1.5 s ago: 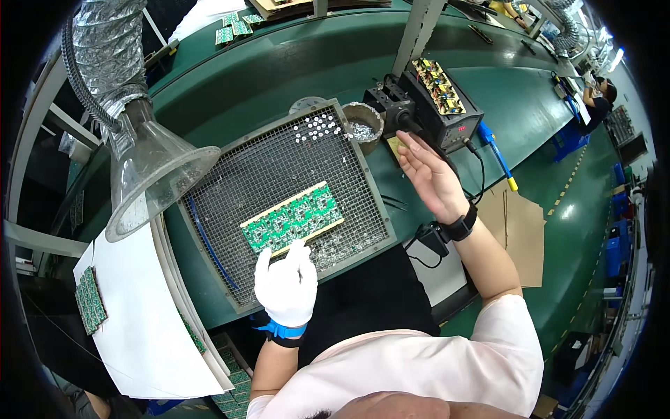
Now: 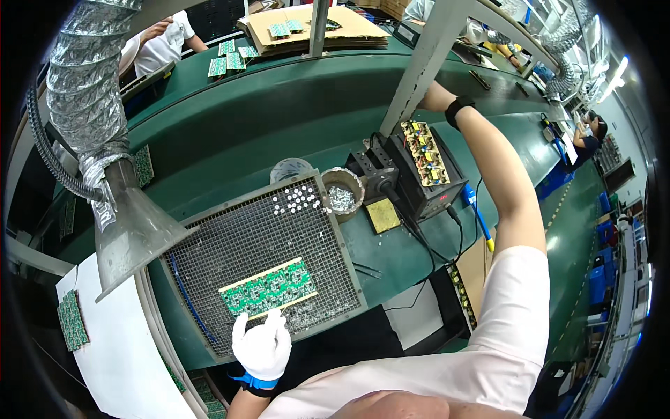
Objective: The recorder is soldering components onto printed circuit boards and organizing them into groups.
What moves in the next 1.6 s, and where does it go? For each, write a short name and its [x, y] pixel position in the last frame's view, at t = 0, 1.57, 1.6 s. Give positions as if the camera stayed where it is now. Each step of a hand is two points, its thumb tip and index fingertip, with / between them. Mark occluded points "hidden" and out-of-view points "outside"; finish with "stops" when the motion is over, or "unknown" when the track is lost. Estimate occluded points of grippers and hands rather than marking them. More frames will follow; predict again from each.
right hand: [415, 103]/[412, 98] [452, 205]/[441, 203] [432, 221]/[421, 218]

